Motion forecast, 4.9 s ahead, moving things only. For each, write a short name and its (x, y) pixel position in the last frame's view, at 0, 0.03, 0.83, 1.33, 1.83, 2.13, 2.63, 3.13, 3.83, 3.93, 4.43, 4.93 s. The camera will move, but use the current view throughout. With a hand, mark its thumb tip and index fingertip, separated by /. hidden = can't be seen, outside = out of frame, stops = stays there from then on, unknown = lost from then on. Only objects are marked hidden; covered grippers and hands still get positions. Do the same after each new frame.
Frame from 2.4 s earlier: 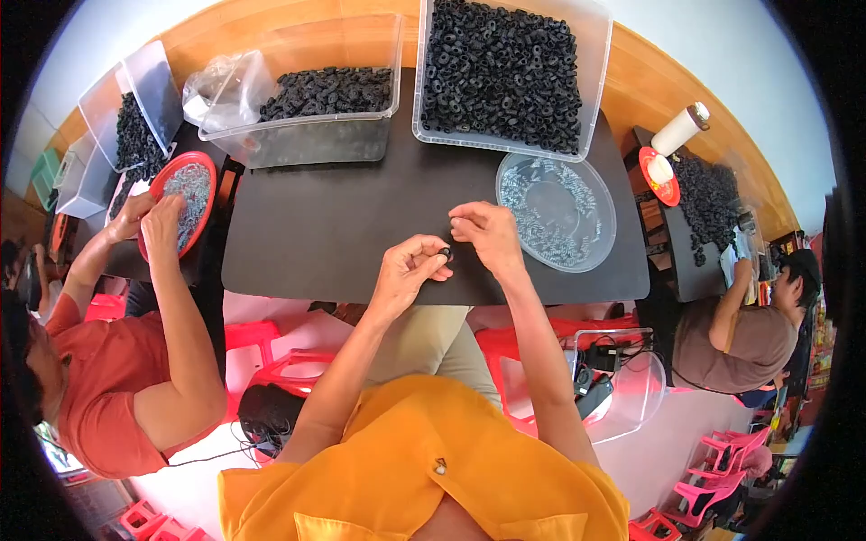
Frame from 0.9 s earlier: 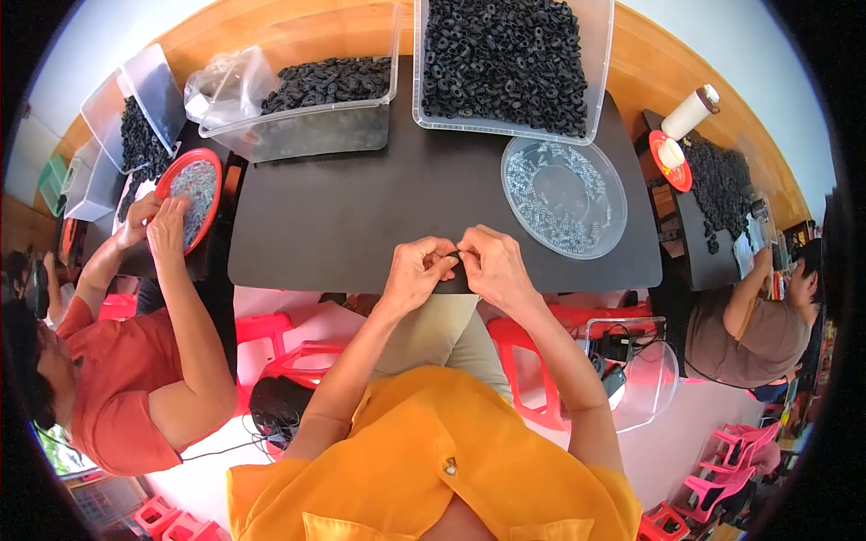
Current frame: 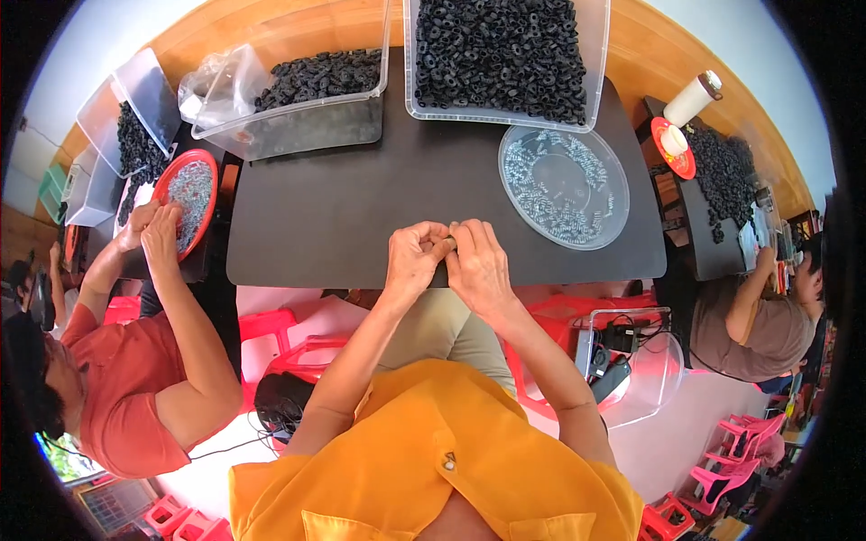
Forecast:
black plastic ring piece: hidden hidden (447, 232) (450, 232) (451, 237) (453, 241) (452, 241) (449, 236) (432, 211) (430, 208) hidden hidden
black plastic ring piece: hidden hidden (451, 233) (454, 229) (455, 236) (456, 240) (455, 241) (452, 236) (435, 213) (433, 209) hidden hidden
left hand: (448, 241)/(446, 237) (449, 240)/(447, 237) (446, 235)/(447, 229) (447, 233)/(448, 227) (450, 242)/(450, 235) (450, 245)/(450, 240) (452, 246)/(453, 241) (446, 236)/(447, 232) (441, 234)/(445, 228) (418, 210)/(419, 202) (373, 62)/(372, 42) (492, 100)/(504, 89)
right hand: (454, 247)/(454, 231) (453, 247)/(454, 232) (451, 240)/(451, 211) (461, 233)/(454, 217) (464, 234)/(462, 227) (468, 236)/(468, 233) (468, 240)/(466, 235) (456, 245)/(455, 226) (450, 244)/(446, 224) (455, 242)/(456, 217) (462, 250)/(465, 236) (459, 252)/(460, 245)

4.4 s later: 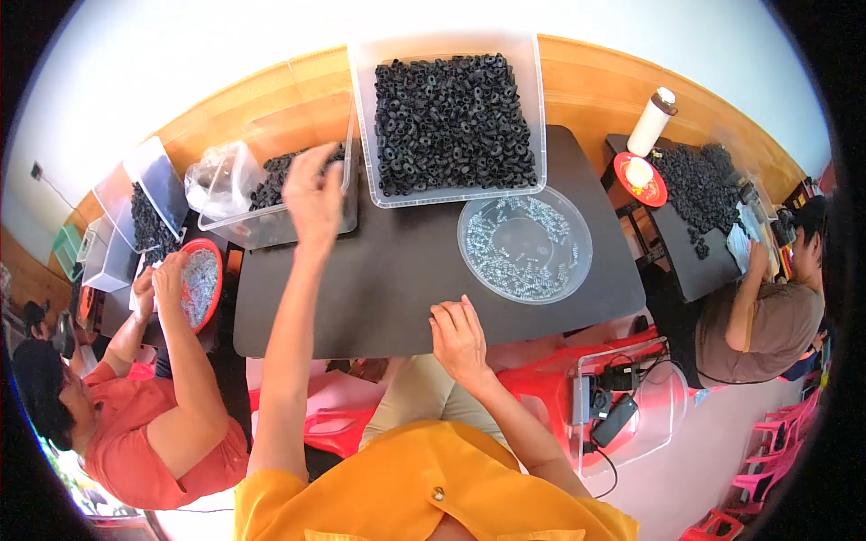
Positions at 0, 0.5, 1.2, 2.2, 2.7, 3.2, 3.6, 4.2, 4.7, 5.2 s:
black plastic ring piece: hidden hidden (429, 265) (447, 299) (439, 301) (438, 303) (439, 303) (440, 301) (435, 300) (433, 302)
black plastic ring piece: hidden hidden hidden hidden hidden hidden hidden hidden (446, 216) (439, 299)
left hand: (335, 165)/(332, 146) (452, 178)/(461, 166) (421, 255)/(427, 257) (442, 300)/(445, 294) (434, 306)/(435, 299) stops
right hand: (435, 321)/(435, 309) (432, 323)/(432, 317) (540, 262)/(540, 255) (457, 298)/(461, 292) (446, 261)/(446, 253) (462, 186)/(458, 179) (461, 181)/(452, 173) (455, 188)/(454, 177) (452, 212)/(444, 211) (446, 296)/(443, 291)

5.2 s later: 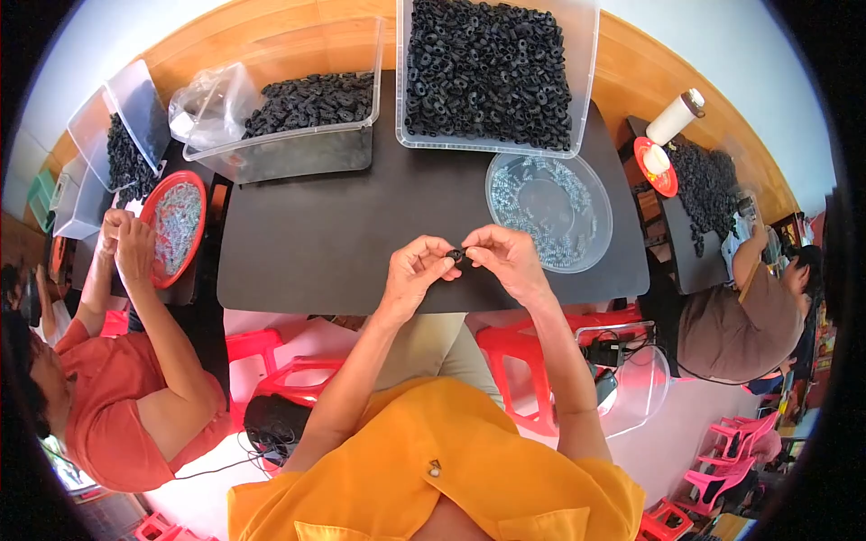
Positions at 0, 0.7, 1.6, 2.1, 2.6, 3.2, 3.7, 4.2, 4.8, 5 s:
black plastic ring piece: (453, 254) (460, 263) (460, 255) (462, 259) (463, 265) hidden hidden (378, 160) hidden hidden
black plastic ring piece: (461, 253) (465, 262) (464, 254) (466, 258) (466, 264) hidden hidden (381, 162) hidden hidden
left hand: (451, 258)/(450, 251) (457, 265)/(461, 258) (457, 260)/(458, 256) (460, 265)/(461, 257) (461, 269)/(461, 261) (458, 266)/(456, 257) (454, 260)/(455, 255) (380, 173)/(376, 162) (453, 123)/(455, 117) (473, 143)/(468, 132)
right hand: (470, 250)/(466, 244) (473, 259)/(473, 255) (474, 256)/(473, 252) (476, 258)/(473, 251) (477, 262)/(476, 261) (467, 277)/(461, 256) (463, 270)/(459, 259) (460, 280)/(473, 258) (459, 283)/(462, 272) (458, 284)/(461, 274)

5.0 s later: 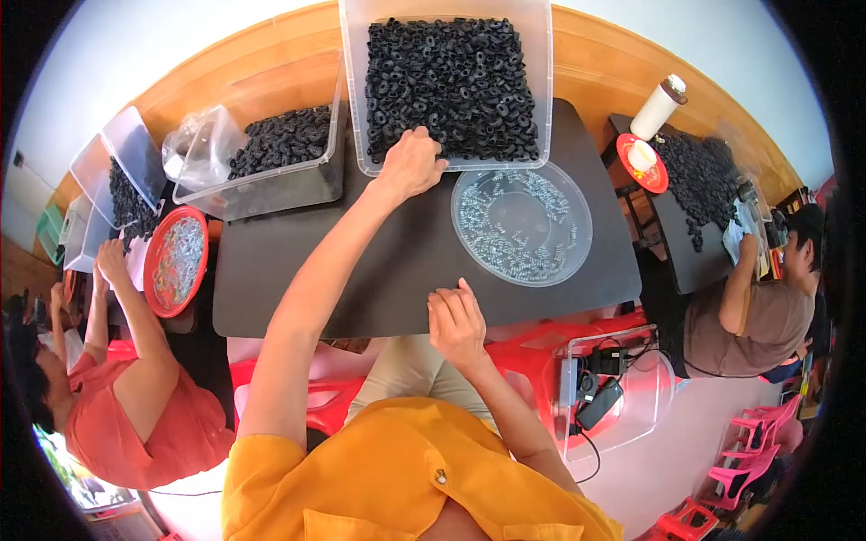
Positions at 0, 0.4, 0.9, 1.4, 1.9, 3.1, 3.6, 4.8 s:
black plastic ring piece: hidden (424, 166) (426, 270) stops
small metal spring: hidden hidden hidden (530, 219) (433, 269) hidden hidden hidden
left hand: (440, 163)/(435, 152) (419, 174)/(421, 163) (420, 275)/(426, 261) (419, 274)/(424, 265) unknown
right hand: (433, 305)/(435, 295) (433, 305)/(434, 295) (534, 235)/(536, 233) (520, 224)/(519, 217) (438, 270)/(439, 262) (475, 192)/(474, 185) (456, 152)/(455, 149) (443, 271)/(440, 262)

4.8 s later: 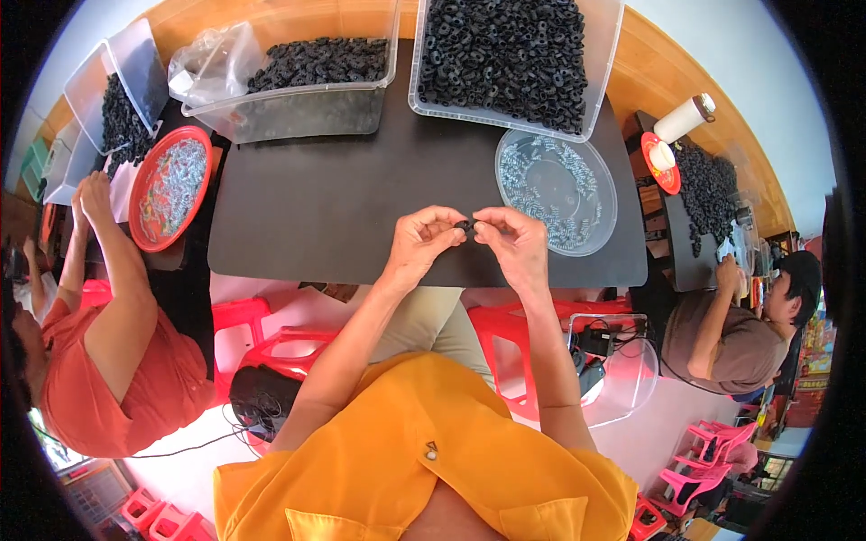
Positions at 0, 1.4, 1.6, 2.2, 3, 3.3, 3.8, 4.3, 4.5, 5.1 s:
black plastic ring piece: hidden hidden hidden hidden hidden hidden hidden hidden (449, 211) (450, 235)
left hand: (460, 231)/(463, 219) (465, 243)/(465, 234) (461, 237)/(461, 225) (452, 226)/(456, 219) (302, 52)/(294, 38) (432, 67)/(434, 54) (481, 101)/(481, 95) (471, 137)/(467, 127) (451, 214)/(446, 204) (450, 241)/(446, 231)
right hand: (479, 225)/(477, 215) (482, 236)/(484, 236) (476, 243)/(471, 230) (463, 242)/(453, 229) (463, 241)/(480, 219) (465, 241)/(474, 230) (464, 242)/(469, 237) (517, 225)/(522, 218) (545, 191)/(545, 183) (560, 177)/(555, 166)

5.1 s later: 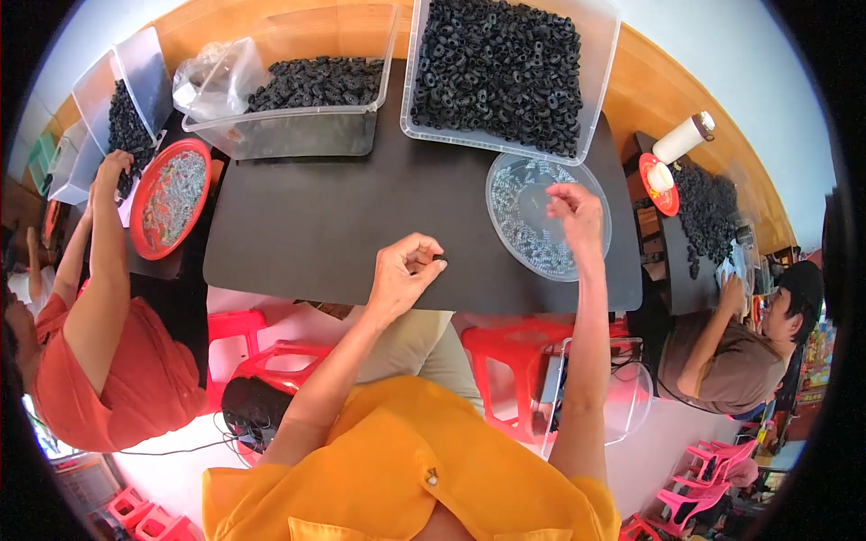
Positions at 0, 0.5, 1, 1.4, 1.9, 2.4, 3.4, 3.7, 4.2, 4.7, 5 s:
black plastic ring piece: hidden hidden hidden hidden hidden hidden hidden (484, 140) (457, 252) (449, 255) (451, 258)
small metal spring: (549, 200) (490, 242) (456, 262) hidden hidden hidden hidden hidden hidden hidden hidden
right hand: (554, 200)/(549, 190) (498, 244)/(502, 227) (463, 269)/(467, 252) (466, 271)/(456, 254) (474, 242)/(470, 230) (496, 133)/(498, 131) (481, 137)/(489, 137) (484, 145)/(483, 135) (465, 250)/(458, 239) (456, 258)/(455, 248) (461, 259)/(459, 250)

